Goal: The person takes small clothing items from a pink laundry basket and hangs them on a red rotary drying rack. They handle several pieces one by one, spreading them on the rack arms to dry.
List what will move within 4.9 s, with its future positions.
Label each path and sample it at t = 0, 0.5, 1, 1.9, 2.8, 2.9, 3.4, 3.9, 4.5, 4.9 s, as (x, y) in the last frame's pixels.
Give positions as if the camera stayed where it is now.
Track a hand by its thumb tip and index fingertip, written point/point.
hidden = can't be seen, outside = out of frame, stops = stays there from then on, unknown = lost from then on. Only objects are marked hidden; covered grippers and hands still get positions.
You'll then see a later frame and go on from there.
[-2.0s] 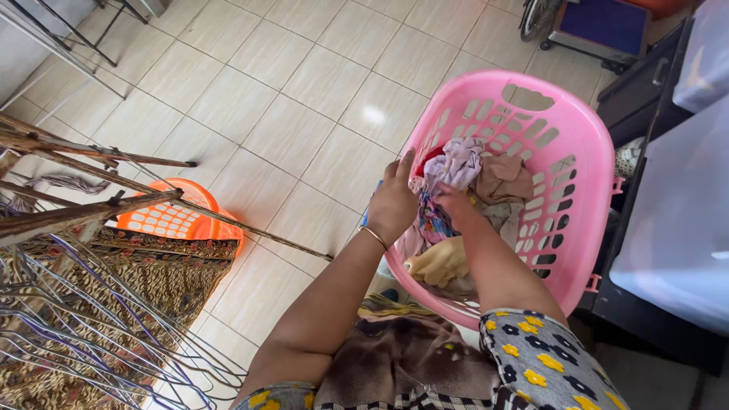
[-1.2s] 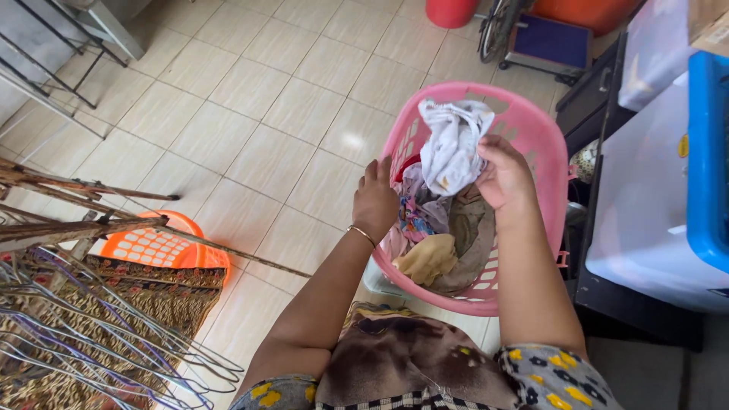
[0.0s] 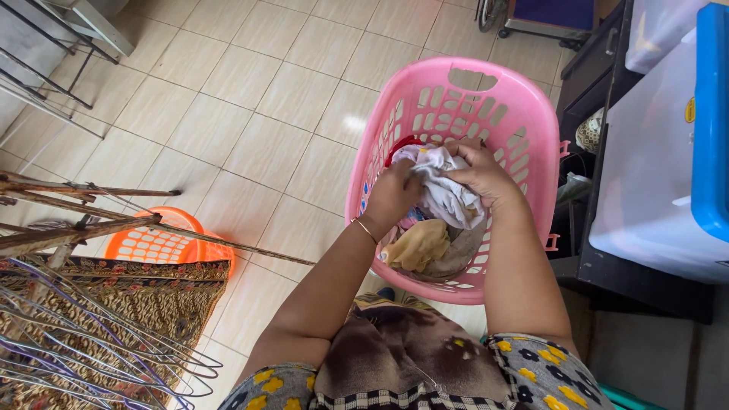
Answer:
white patterned baby pants: (444, 186) (448, 180) (445, 171) (407, 175) (456, 178) (452, 171) (446, 166) (429, 180) (432, 184) (438, 168)
left hand: (416, 181)/(416, 169) (420, 179)/(418, 169) (391, 164)/(382, 164) (377, 139)/(419, 142) (413, 171)/(430, 181) (417, 171)/(435, 190) (433, 186)/(434, 189) (431, 165)/(412, 161) (396, 166)/(400, 144) (405, 170)/(411, 153)
right hand: (442, 175)/(445, 157) (485, 154)/(488, 136) (486, 146)/(491, 128) (453, 155)/(446, 139) (471, 138)/(468, 140) (471, 141)/(468, 143) (471, 134)/(468, 137) (437, 160)/(435, 153) (452, 192)/(447, 191) (477, 149)/(468, 133)

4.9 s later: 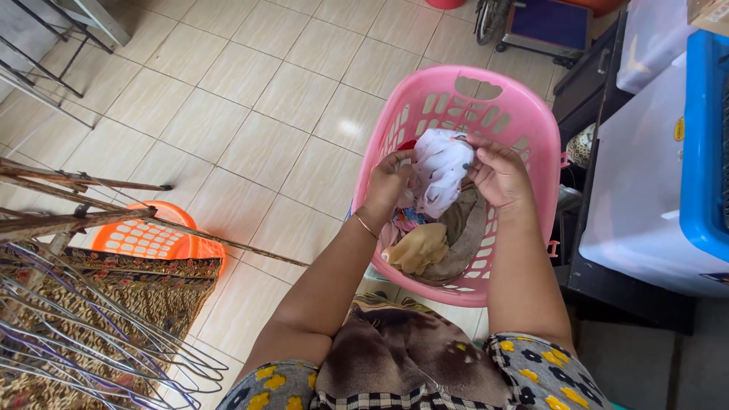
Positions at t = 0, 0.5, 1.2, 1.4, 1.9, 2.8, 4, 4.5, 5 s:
white patterned baby pants: (440, 169) (429, 174) (425, 186) (428, 188) (425, 189) (441, 173) (409, 154) (393, 149) (393, 155)
left hand: (408, 169)/(414, 153) (404, 168)/(405, 162) (426, 168)/(424, 164) (428, 170)/(425, 167) (404, 163)/(406, 161) (398, 160)/(403, 154) (400, 156)/(391, 136) (375, 147)/(391, 138) (374, 149)/(389, 138)
right hand: (480, 151)/(470, 136) (466, 152)/(470, 152) (433, 173)/(435, 172) (439, 171)/(442, 166) (445, 175)/(439, 153) (476, 145)/(475, 132) (443, 143)/(431, 125) (429, 181)/(431, 188) (428, 180)/(428, 182)

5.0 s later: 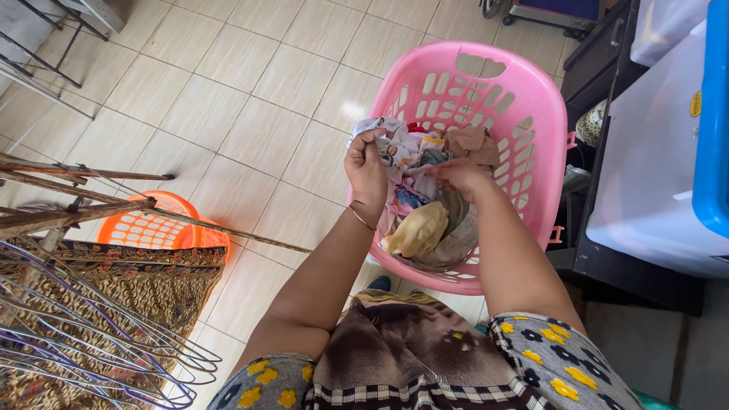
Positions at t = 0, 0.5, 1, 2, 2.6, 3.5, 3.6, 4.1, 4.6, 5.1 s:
white patterned baby pants: (393, 146) (394, 149) (411, 165) (404, 172) (414, 182) (410, 164) (409, 165) (405, 188) (387, 217) (355, 271)
pale blue baby pants with green cuffs: (431, 165) (450, 145) (467, 155) (430, 172) (462, 159) (451, 159) (450, 160) (444, 164) (431, 192) (375, 238)
left hand: (373, 140)/(388, 129) (379, 144)/(391, 132) (433, 162)/(409, 148) (425, 167)/(418, 147) (396, 174)/(417, 162) (428, 194)/(431, 172) (422, 186)/(423, 176) (397, 159)/(399, 152) (381, 210)/(374, 178) (341, 273)/(329, 237)
right hand: (431, 169)/(431, 171) (494, 126)/(491, 121) (516, 127)/(511, 116) (440, 156)/(449, 152) (492, 128)/(491, 130) (453, 157)/(450, 141) (448, 170)/(444, 151) (444, 164)/(445, 155) (422, 188)/(428, 186) (360, 249)/(361, 237)

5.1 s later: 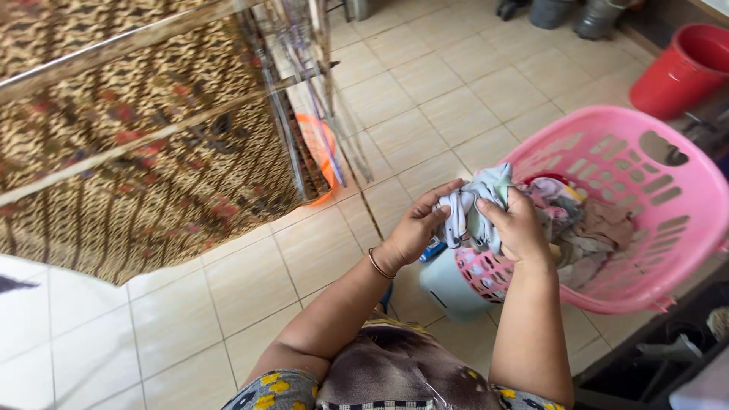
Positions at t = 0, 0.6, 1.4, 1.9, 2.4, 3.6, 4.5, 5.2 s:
white patterned baby pants: (457, 216) (373, 244) (181, 354) outside outside outside outside outside
pale blue baby pants with green cuffs: (491, 199) (406, 222) (203, 307) (95, 376) (50, 400) outside outside outside
left hand: (446, 211)/(455, 180) (368, 236)/(376, 203) (159, 363)/(148, 330) outside outside outside outside outside
right hand: (475, 200)/(480, 193) (397, 218)/(395, 208) (193, 328)/(191, 308) (87, 400)/(91, 380) (44, 396)/(27, 398) outside outside outside

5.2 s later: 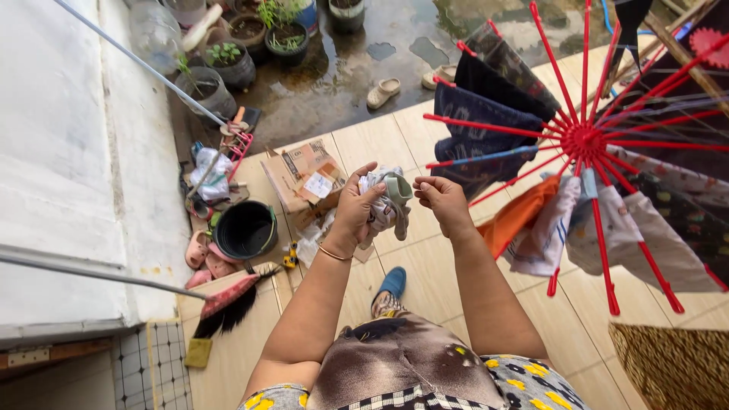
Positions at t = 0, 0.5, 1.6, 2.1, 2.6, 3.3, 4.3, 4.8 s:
white patterned baby pants: (378, 205) (382, 145) (400, 102) (398, 94) (400, 86) (429, 67) (449, 33) (445, 44)
pale blue baby pants with green cuffs: (398, 197) (400, 129) (418, 90) (419, 80) (418, 73) (452, 56) (471, 22) (467, 38)
red rotary drying rack: (582, 142) (572, 121) (564, 129) (561, 144) (562, 155) (577, 143) (577, 135) (579, 131)
left hand: (388, 186)/(375, 162) (388, 122)/(376, 104) (412, 84)/(401, 66) (418, 78)/(408, 61) (414, 71)/(407, 54) (443, 51)/(436, 32) (464, 20)/outside (460, 42)/(457, 20)
right hand: (422, 184)/(417, 178) (424, 147)/(431, 133) (439, 141)/(448, 129) (433, 156)/(440, 152) (454, 155)/(453, 162) (469, 127)/(468, 136) (470, 121)/(483, 121) (474, 119)/(478, 123)

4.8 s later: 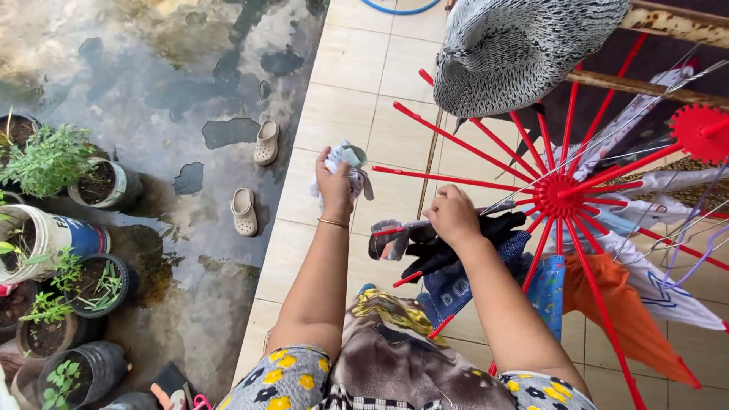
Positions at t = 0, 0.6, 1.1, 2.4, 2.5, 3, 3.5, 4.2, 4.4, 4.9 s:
white patterned baby pants: (337, 177) (366, 189) (369, 202) (364, 202) (365, 202) (372, 199) (372, 200) (388, 199) (394, 199) (400, 197)
pale blue baby pants with green cuffs: (353, 163) (381, 178) (387, 186) (461, 194) (453, 195) (477, 192) stops
red rotary drying rack: (557, 196) (550, 212) (547, 187) stops
left hand: (349, 164)/(326, 147) (369, 175)/(353, 152) (383, 189)/(375, 167) (368, 185)/(358, 165) (368, 183)/(357, 167) (354, 169)/(367, 164) (367, 176)/(367, 161) (375, 190)/(361, 166) stops
right hand: (426, 212)/(432, 210) (425, 230)/(425, 181) (386, 190)/(392, 188) (505, 177)/(519, 165) (493, 178)/(501, 166) (387, 194)/(387, 193) (378, 203)/(380, 195) (421, 189)/(417, 183) (432, 188)/(427, 184) (495, 186)/(496, 181)

